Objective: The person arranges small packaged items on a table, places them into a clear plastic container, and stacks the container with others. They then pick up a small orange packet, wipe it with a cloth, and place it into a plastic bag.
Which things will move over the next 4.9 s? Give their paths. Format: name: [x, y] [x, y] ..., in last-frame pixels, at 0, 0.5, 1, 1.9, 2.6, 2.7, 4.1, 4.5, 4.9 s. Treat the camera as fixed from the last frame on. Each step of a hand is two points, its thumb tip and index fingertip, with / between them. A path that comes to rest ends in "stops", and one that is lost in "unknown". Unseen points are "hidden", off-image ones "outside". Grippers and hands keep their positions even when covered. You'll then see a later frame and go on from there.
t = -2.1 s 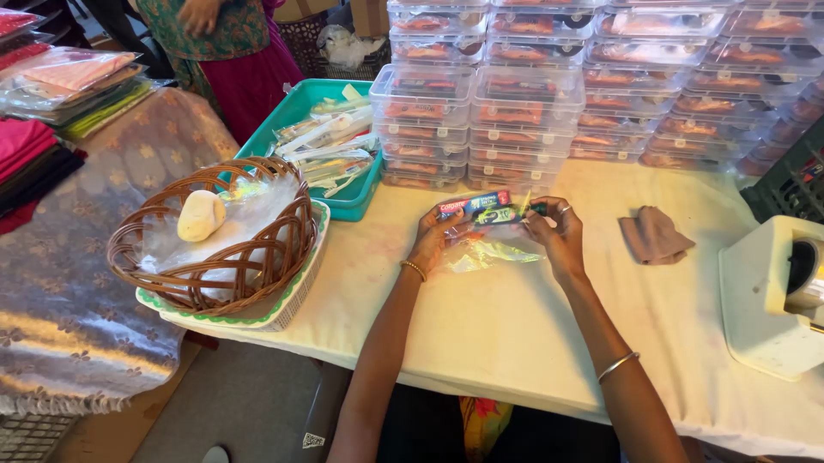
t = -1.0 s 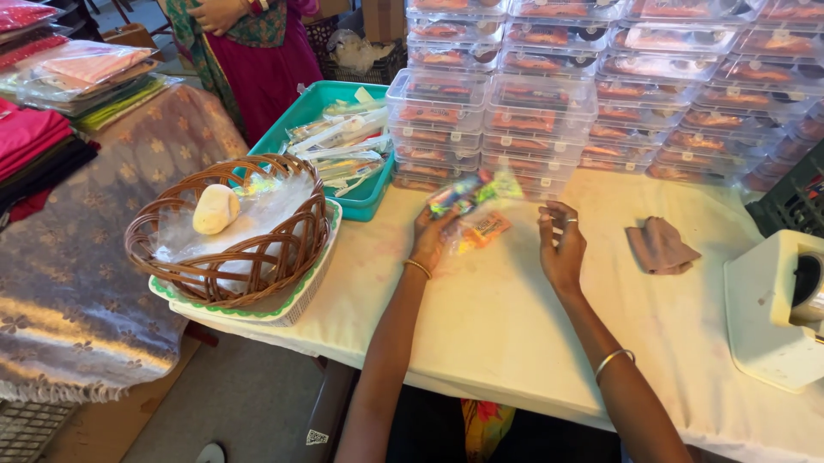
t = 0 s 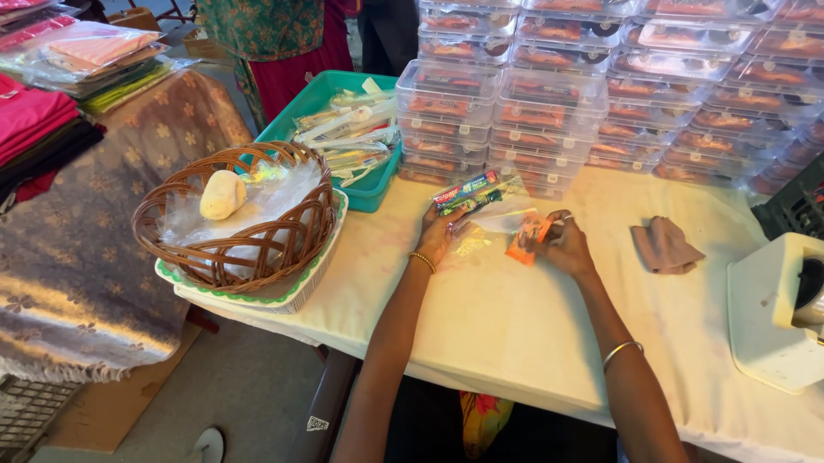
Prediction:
clear plastic bag with toothpaste and small bottle: [476, 203] [487, 213] [489, 219] [482, 216] [482, 216] [482, 214] [486, 217] stops
small orange soap packet: [529, 239] [575, 204] [578, 212] [552, 225] [530, 240] [528, 239] [514, 234] [506, 237] [495, 238]
left hand: [463, 208]/[456, 195] [475, 217]/[461, 199] [484, 226]/[474, 186] [503, 250]/[499, 246] [489, 246]/[487, 242] [488, 244]/[488, 240] [453, 216]/[447, 205] stops
right hand: [522, 244]/[544, 222] [576, 207]/[596, 203] [578, 211]/[602, 202] [565, 216]/[571, 213] [546, 226]/[540, 227] [541, 229]/[536, 229] [524, 229]/[524, 228] [531, 241]/[532, 231] [526, 246]/[523, 230]

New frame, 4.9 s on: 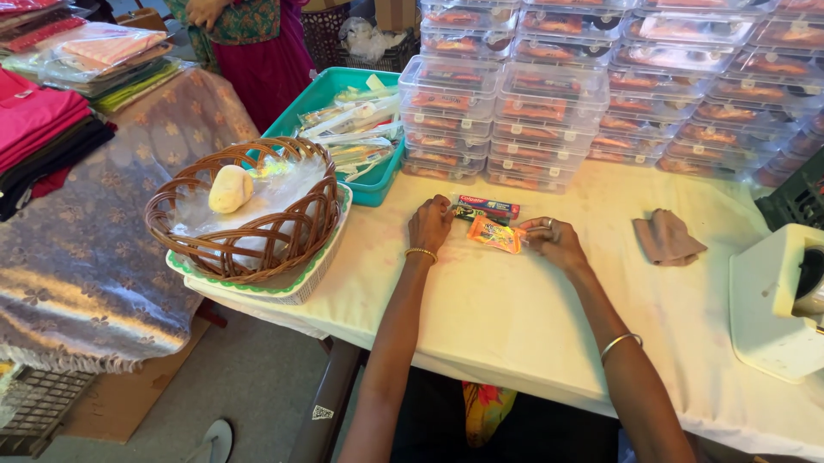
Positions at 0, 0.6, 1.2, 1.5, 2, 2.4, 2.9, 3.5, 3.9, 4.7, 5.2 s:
small orange soap packet: [496, 235] [501, 235] [485, 248] [477, 244] [471, 239] [467, 238] [467, 236] [465, 235] [466, 234] [448, 224] [444, 226]
left hand: [452, 213]/[445, 204] [454, 214]/[447, 206] [405, 181]/[381, 168] [435, 210]/[432, 197] [438, 214]/[440, 206] [439, 210]/[438, 204] [445, 209]/[434, 200] [439, 218]/[431, 215] [440, 217]/[433, 215] [494, 281]/[489, 249] [497, 248]/[495, 242]
right hand: [527, 243]/[524, 227] [532, 235]/[540, 217] [515, 241]/[519, 233] [505, 246]/[513, 240] [501, 259]/[502, 254] [495, 260]/[490, 250] [491, 261]/[486, 250] [494, 263]/[481, 249] [497, 264]/[480, 250] [513, 258]/[507, 246] [537, 237]/[531, 219]

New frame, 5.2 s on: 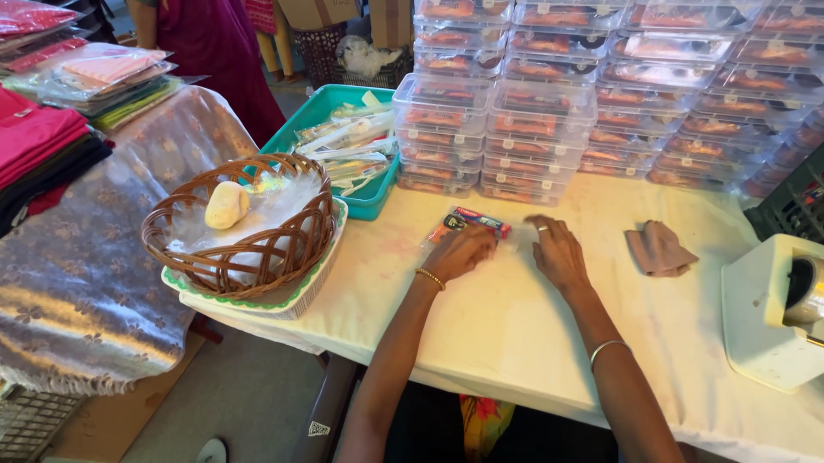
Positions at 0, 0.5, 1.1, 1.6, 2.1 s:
clear plastic bag with toothpaste and small bottle: [469, 226] [513, 245] [528, 231] stops
small orange soap packet: [439, 235] [490, 249] [508, 235] stops
left hand: [492, 257]/[490, 251] [500, 193]/[500, 188] [498, 214]/[496, 196] [497, 209]/[499, 201] [491, 201]/[491, 194]
right hand: [531, 246]/[525, 229] [528, 250]/[546, 203] [548, 231]/[554, 215] [571, 217]/[571, 204] [566, 215]/[569, 208]

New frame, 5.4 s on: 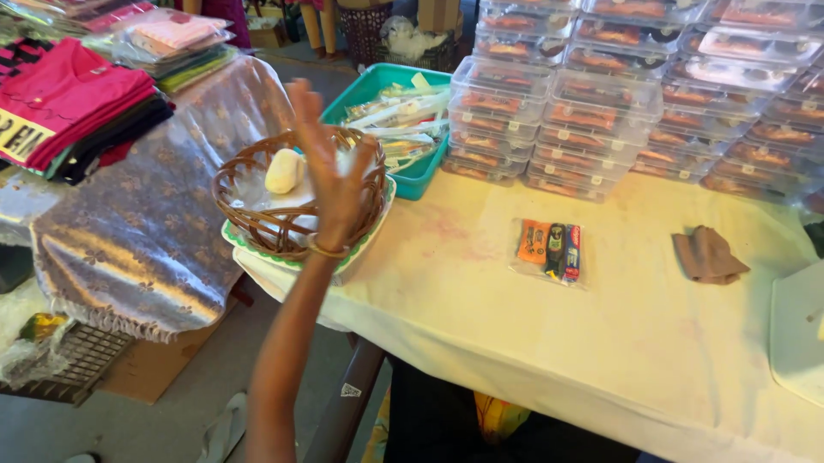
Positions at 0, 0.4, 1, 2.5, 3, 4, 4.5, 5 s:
clear plastic bag with toothpaste and small bottle: [551, 250] [551, 250] [551, 250] [551, 250] [551, 250] [573, 269] [601, 281] [606, 278]
small orange soap packet: [532, 242] [532, 242] [532, 242] [532, 242] [532, 242] [554, 261] [589, 291] [595, 287]
clear plastic container with hinged lid: hidden hidden [602, 192] [559, 230] [594, 236] [503, 215] [541, 223] [554, 224]
left hand: [379, 138]/[294, 88] [580, 222]/[571, 173] [564, 246]/[522, 172] [529, 214]/[517, 183] [545, 259]/[539, 186] [453, 198]/[471, 192] [471, 193]/[494, 192] [480, 192]/[503, 195]

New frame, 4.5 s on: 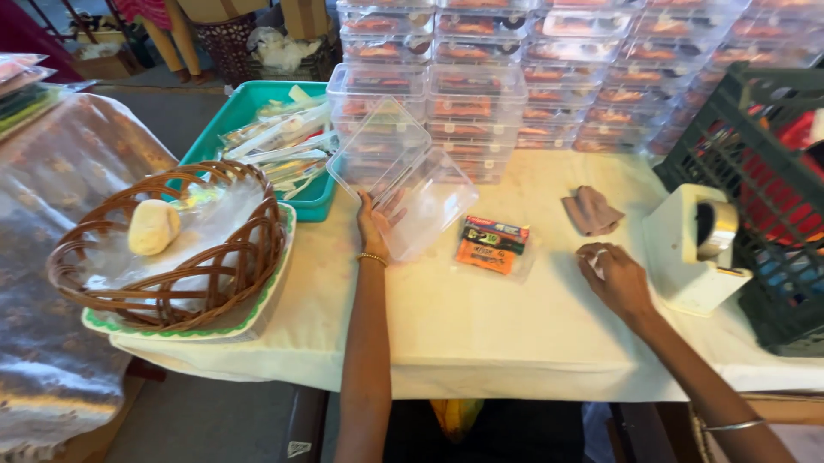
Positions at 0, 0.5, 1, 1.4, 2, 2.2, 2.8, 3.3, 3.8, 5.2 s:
clear plastic bag with toothpaste and small bottle: [493, 246] [497, 242] [536, 195] [550, 165] [474, 215] [470, 216] [467, 226] [469, 235] [468, 237] [478, 230]
small orange soap packet: [485, 258] [490, 253] [534, 212] [538, 181] [473, 232] [467, 232] [467, 243] [467, 251] [467, 251] [472, 242]
clear plastic container with hinged lid: [425, 206] [436, 204] [460, 224] [466, 222] [474, 232] [474, 232] [474, 232] [474, 232] [474, 232] [487, 233]
left hand: [357, 191]/[381, 185] [365, 188]/[390, 186] [396, 192]/[416, 193] [417, 197]/[405, 195] [422, 199]/[420, 201] [420, 195]/[414, 195] [455, 238]/[456, 213] [458, 252]/[455, 224] [447, 257]/[453, 224] [461, 249]/[472, 215]
right hand: [574, 264]/[576, 256] [523, 240]/[540, 254] [571, 183]/[569, 183] [598, 168]/[596, 173] [515, 193]/[511, 199] [511, 197]/[509, 202] [506, 209]/[501, 215] [502, 218]/[512, 193] [492, 249]/[469, 218] [517, 241]/[511, 214]

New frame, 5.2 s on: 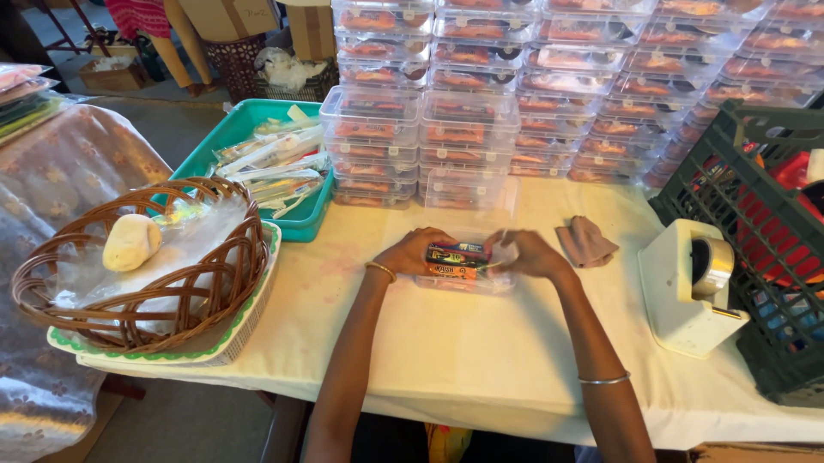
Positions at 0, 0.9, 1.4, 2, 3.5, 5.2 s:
clear plastic bag with toothpaste and small bottle: [457, 260] [459, 256] [458, 256] [444, 255] [367, 87] hidden
small orange soap packet: [451, 271] [451, 272] [451, 268] [438, 268] [362, 103] hidden
clear plastic container with hinged lid: [465, 264] [469, 257] [467, 257] [451, 256] [370, 89] hidden
left hand: [441, 278]/[453, 245] [410, 207]/[420, 207] [434, 241]/[429, 217] [424, 237]/[416, 230] [317, 77]/[313, 80] unknown
right hand: [496, 272]/[491, 245] [493, 240]/[496, 242] [485, 272]/[498, 261] [461, 293]/[467, 267] [428, 278]/[427, 262] outside

